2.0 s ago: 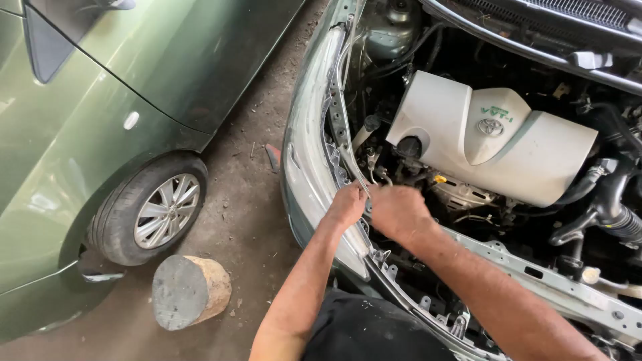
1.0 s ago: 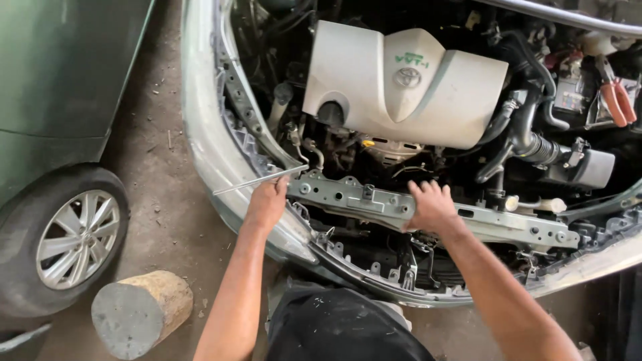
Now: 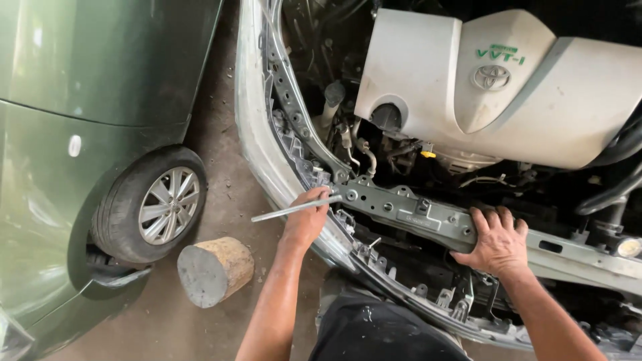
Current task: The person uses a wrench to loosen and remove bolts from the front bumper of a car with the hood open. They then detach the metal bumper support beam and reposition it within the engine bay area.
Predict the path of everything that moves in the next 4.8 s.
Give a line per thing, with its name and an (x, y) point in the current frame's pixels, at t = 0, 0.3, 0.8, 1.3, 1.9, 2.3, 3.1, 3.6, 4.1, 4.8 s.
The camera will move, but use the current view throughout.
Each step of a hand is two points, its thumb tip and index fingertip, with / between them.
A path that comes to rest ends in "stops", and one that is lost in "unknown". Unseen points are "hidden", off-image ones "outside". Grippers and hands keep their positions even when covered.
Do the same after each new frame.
metal T-handle socket wrench: (299, 208) (298, 201) (274, 208) (316, 183) (301, 212) (292, 209) (290, 218) (304, 184) (301, 210) (303, 189)
left hand: (325, 192)/(324, 188) (324, 193)/(325, 188) (321, 200)/(321, 192) (327, 193)/(327, 193) (321, 200)/(324, 198) (324, 210)/(319, 200) (311, 209)/(315, 208) (318, 204)/(322, 200) (315, 205)/(320, 198) (338, 213)/(330, 203)
right hand: (454, 256)/(473, 207) (456, 259)/(475, 208) (263, 234)/(268, 212) (277, 192)/(282, 190) (286, 236)/(292, 224) (267, 229)/(281, 223) (284, 240)/(289, 235) (282, 206)/(289, 194) (289, 232)/(288, 220) (289, 210)/(305, 210)

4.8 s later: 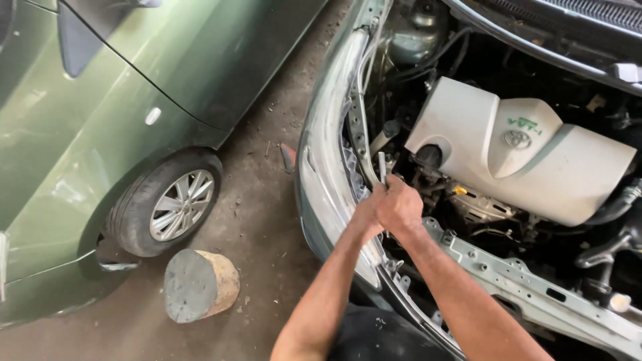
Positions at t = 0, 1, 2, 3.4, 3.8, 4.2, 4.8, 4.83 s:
metal T-handle socket wrench: (382, 178) (359, 195) (367, 202) (377, 189) (370, 181) (369, 167) (359, 180) (358, 179)
left hand: (397, 211)/(390, 202) (377, 197)/(377, 193) (374, 201)/(376, 197) (383, 205)/(382, 197) (382, 200)/(380, 196) (367, 203)/(371, 194) (388, 232)/(378, 227) (394, 237)/(383, 231)
right hand: (378, 184)/(386, 191) (377, 190)/(377, 187) (385, 197)/(382, 188) (378, 203)/(376, 200) (372, 190)/(381, 189) (368, 186)/(371, 169) (364, 189)/(374, 190) (364, 189)/(373, 190)

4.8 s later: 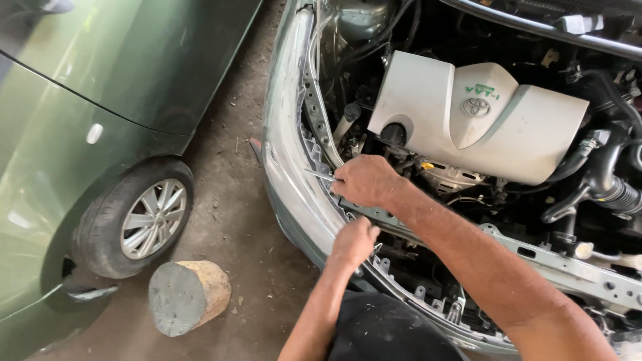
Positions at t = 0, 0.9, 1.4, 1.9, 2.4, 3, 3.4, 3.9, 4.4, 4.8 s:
metal T-handle socket wrench: (328, 178) (350, 179) (342, 179) (337, 180) (344, 166) (340, 172) (342, 175) (343, 179) (345, 175) (348, 174)
left hand: (376, 227)/(365, 222) (398, 202)/(396, 193) (395, 199)/(392, 195) (396, 197)/(395, 193) (404, 183)/(406, 185) (398, 186)/(400, 186) (390, 181)/(392, 182) (386, 182)/(392, 183) (386, 181)/(394, 181) (392, 177)/(395, 177)
right hand: (335, 187)/(346, 185) (338, 172)/(342, 186) (347, 179)/(336, 178) (341, 183)/(337, 173) (345, 175)/(332, 165) (329, 179)/(332, 171) (334, 181)/(330, 173) (337, 182)/(329, 178) (332, 182)/(333, 174) (345, 183)/(336, 180)

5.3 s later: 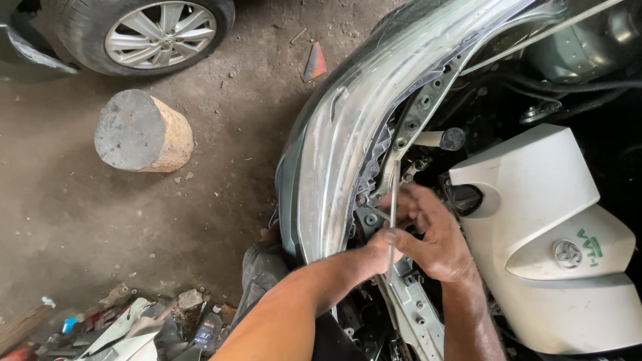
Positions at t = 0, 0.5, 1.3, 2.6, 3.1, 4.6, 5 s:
metal T-handle socket wrench: (392, 219) (383, 220) (388, 223) (394, 226) (373, 236) (377, 236) (368, 249)
left hand: (404, 219)/(411, 227) (387, 217)/(405, 211) (387, 214)/(404, 213) (376, 260)/(392, 240) (394, 227)/(404, 227) (398, 218)/(414, 224) (402, 216)/(425, 222)
right hand: (387, 233)/(390, 194) (362, 243)/(387, 207) (410, 194)/(394, 209) (387, 213)/(387, 210) (373, 245)/(372, 225) (383, 221)/(388, 237) (376, 252)/(379, 234)

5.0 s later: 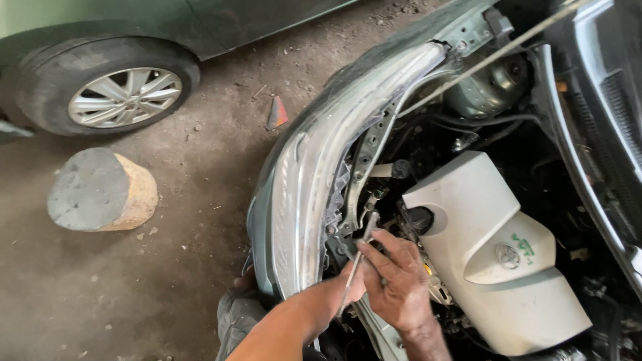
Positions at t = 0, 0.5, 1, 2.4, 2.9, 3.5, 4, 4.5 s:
metal T-handle socket wrench: (358, 259) (369, 242) (372, 245) (366, 236) (367, 235) (372, 244) (372, 229) (361, 240)
left hand: (378, 238)/(399, 241) (363, 281)/(368, 268) (373, 250)/(390, 253) (365, 277)/(380, 260) (371, 248)/(393, 249) (369, 236)/(383, 237) (364, 274)/(367, 269) (364, 242)/(386, 249)
right hand: (365, 261)/(366, 243) (376, 255)/(385, 253) (372, 254)/(381, 232) (366, 237)/(376, 237) (370, 236)/(373, 239) (374, 251)/(368, 233) (375, 240)/(378, 243) (359, 249)/(369, 207)

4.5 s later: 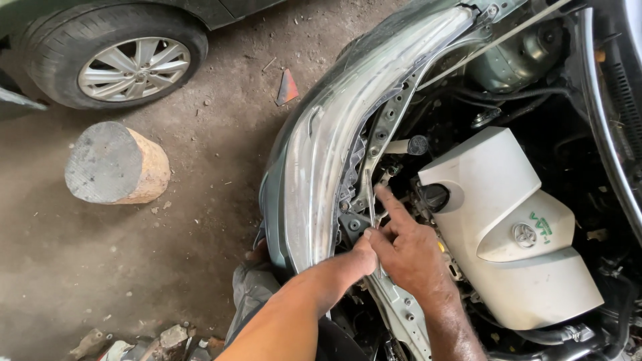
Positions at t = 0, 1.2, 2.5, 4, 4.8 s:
metal T-handle socket wrench: (373, 225) (386, 229) (375, 239) (384, 212) (381, 222)
left hand: (374, 226)/(396, 232) (389, 229)/(397, 232) (388, 239)/(393, 230) (374, 264)/(381, 250) (378, 260)/(389, 242)
right hand: (371, 234)/(383, 190) (385, 232)/(397, 242) (374, 243)/(393, 232) (387, 218)/(399, 234) (384, 229)/(389, 204)

